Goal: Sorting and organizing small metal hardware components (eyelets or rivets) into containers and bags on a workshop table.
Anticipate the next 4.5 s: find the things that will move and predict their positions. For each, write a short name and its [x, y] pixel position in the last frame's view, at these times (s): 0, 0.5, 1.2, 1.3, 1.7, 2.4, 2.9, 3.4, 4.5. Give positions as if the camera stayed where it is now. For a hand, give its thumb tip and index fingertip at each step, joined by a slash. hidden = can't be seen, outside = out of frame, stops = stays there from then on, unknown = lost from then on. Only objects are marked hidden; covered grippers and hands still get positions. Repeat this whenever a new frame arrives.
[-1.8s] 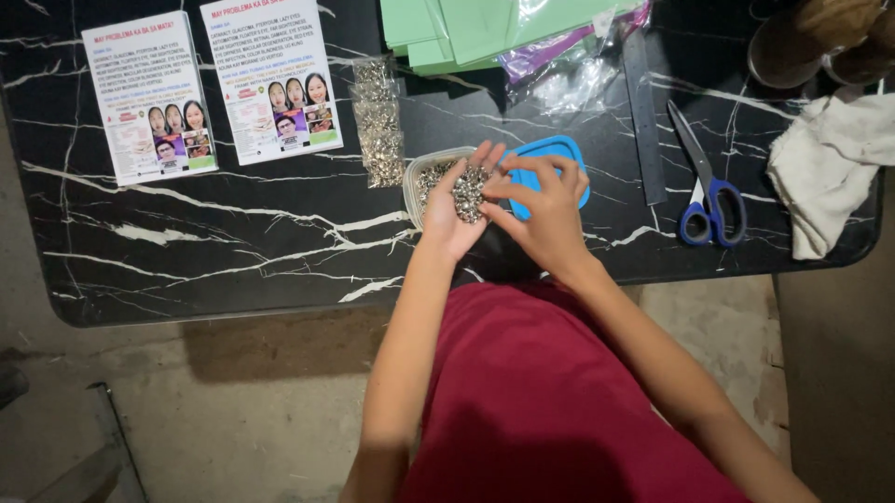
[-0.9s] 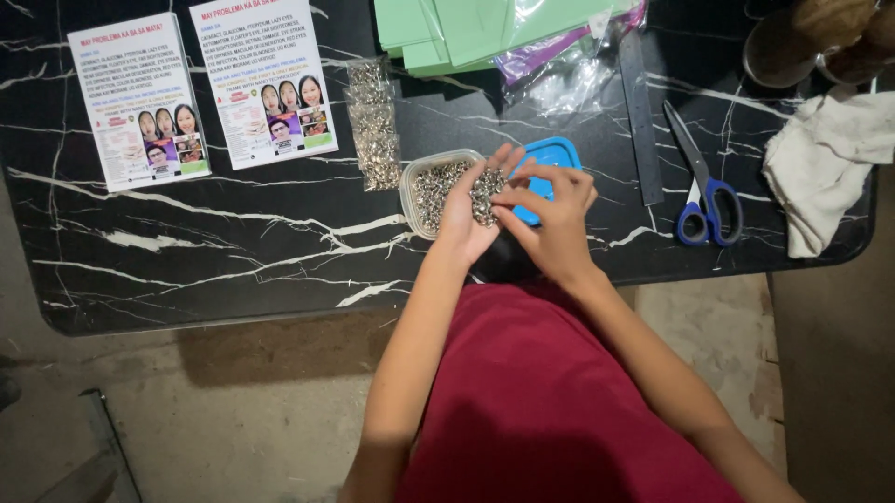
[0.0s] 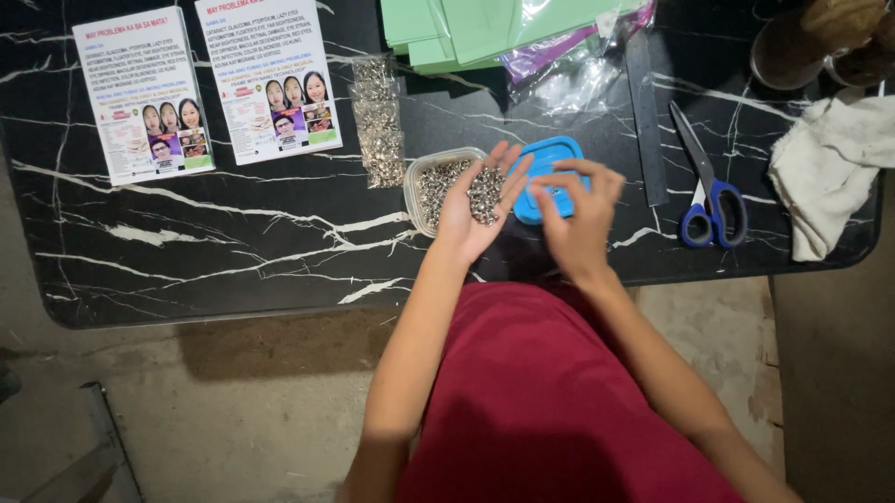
left hand: [479, 162]/[505, 145] [475, 162]/[501, 143] [480, 159]/[505, 142] [480, 160]/[503, 143] [486, 158]/[512, 142] [479, 161]/[500, 141] [466, 156]/[487, 134] [477, 156]/[503, 136] [483, 156]/[508, 138]
right hand: [531, 197]/[536, 187] [517, 212]/[521, 201] [524, 211]/[532, 201] [537, 203]/[546, 196] [503, 218]/[507, 206] [551, 192]/[559, 184] [510, 235]/[511, 224] [515, 203]/[522, 187] [543, 192]/[552, 184]

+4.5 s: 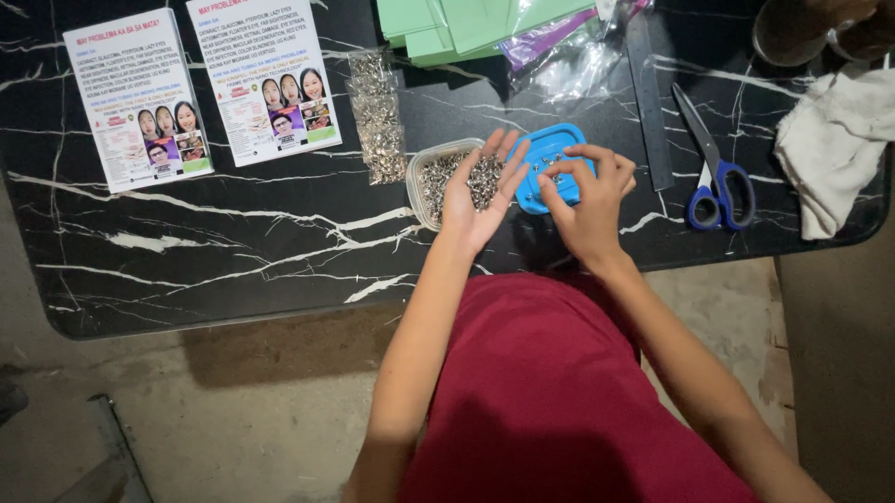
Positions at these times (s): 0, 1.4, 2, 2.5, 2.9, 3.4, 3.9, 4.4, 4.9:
handful of small silver metal eyelets: [484, 180] [491, 181] [491, 182] [486, 183] [491, 187] [497, 187] [506, 192] [499, 191] [508, 196]
left hand: [477, 150]/[502, 132] [484, 152]/[510, 132] [482, 150]/[510, 131] [478, 152]/[505, 132] [487, 155]/[515, 134] [492, 155]/[518, 141] [502, 161]/[528, 150] [496, 159]/[523, 145] [512, 164]/[537, 164]
right hand: [539, 184]/[548, 175] [508, 198]/[514, 186] [513, 199]/[523, 184] [538, 188]/[546, 181] [512, 190]/[516, 174] [544, 184]/[552, 170] [527, 187]/[537, 176] [550, 178]/[556, 169] [529, 175]/[533, 167]

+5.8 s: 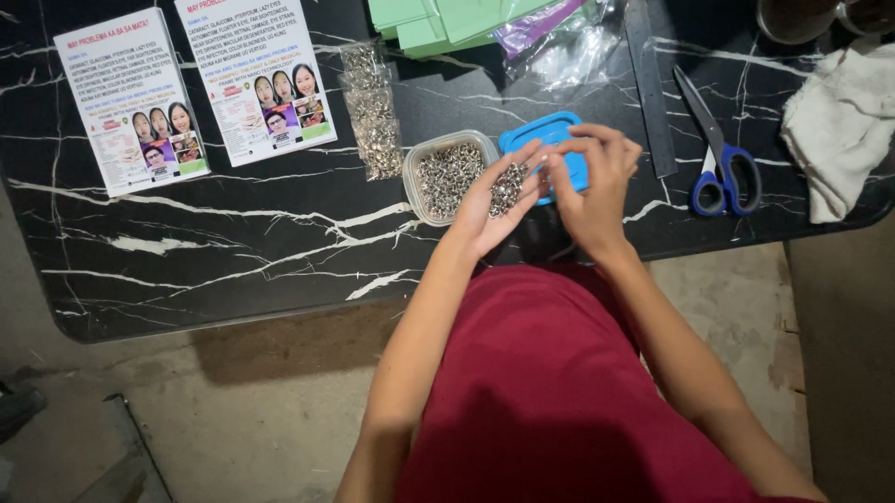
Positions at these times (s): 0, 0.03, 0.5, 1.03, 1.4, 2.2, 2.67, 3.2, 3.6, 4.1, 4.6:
handful of small silver metal eyelets: [506, 189] [505, 189] [506, 190] [505, 194] [502, 189] [491, 184] stops
left hand: [509, 155]/[536, 144] [508, 155]/[536, 144] [509, 155]/[537, 142] [508, 157]/[536, 144] [503, 152]/[534, 139] [488, 151]/[516, 132] [484, 148]/[510, 127] stops
right hand: [549, 162]/[556, 152] [552, 161]/[560, 152] [527, 173]/[530, 163] [526, 172]/[530, 159] [550, 164]/[558, 156] [544, 180]/[552, 171] [523, 197]/[529, 186] [549, 173]/[546, 172] [579, 156]/[582, 150] [536, 179]/[541, 166] [502, 197]/[505, 182]

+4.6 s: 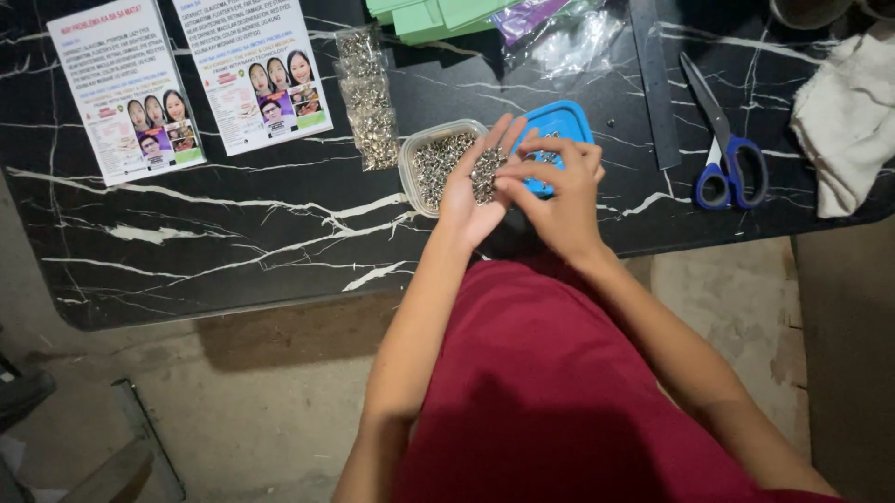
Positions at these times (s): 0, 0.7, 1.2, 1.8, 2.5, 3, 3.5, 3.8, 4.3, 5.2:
right hand: [502, 187]/[505, 172] [511, 194]/[521, 176] [525, 192]/[536, 178] [512, 201]/[521, 187] [553, 174]/[554, 158] [497, 199]/[499, 189] [531, 184]/[533, 171] [491, 204]/[495, 191] [506, 193]/[517, 181] [521, 187]/[529, 174]

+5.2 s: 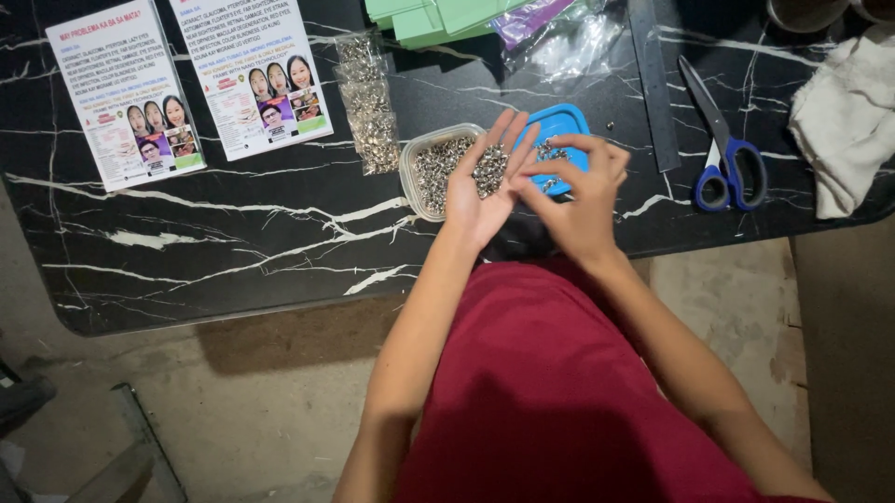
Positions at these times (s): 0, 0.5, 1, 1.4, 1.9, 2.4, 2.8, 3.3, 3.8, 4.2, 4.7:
right hand: [521, 186]/[530, 173] [542, 172]/[551, 152] [514, 194]/[522, 183] [544, 177]/[550, 161] [534, 180]/[542, 169] [548, 175]/[554, 162] [513, 190]/[521, 179] [498, 192]/[503, 180] [521, 185]/[530, 176] [499, 200]/[505, 186] [504, 200]/[507, 189]

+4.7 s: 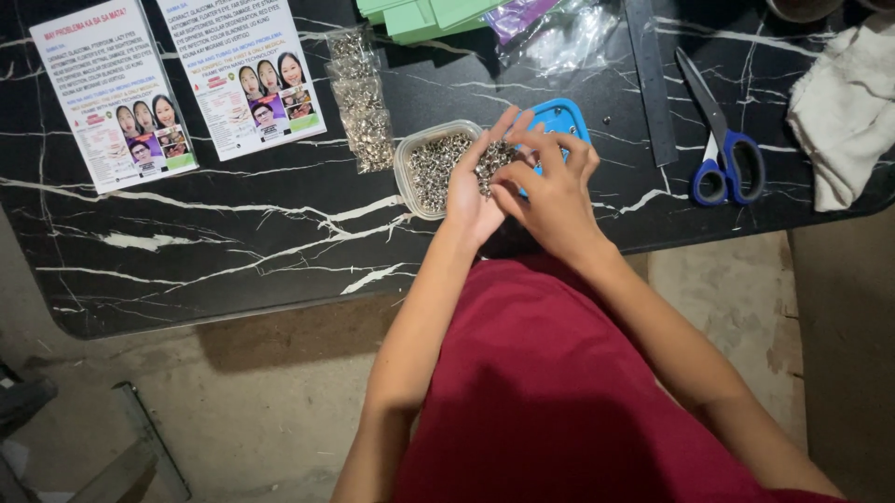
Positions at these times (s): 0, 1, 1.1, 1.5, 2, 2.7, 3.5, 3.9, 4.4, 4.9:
right hand: [499, 194]/[502, 183] [535, 167]/[545, 155] [519, 167]/[528, 149] [533, 158]/[542, 152] [512, 167]/[519, 155] [519, 165]/[526, 153] [519, 168]/[527, 156] [514, 171]/[521, 160] [513, 170]/[518, 158] [523, 168]/[537, 157]

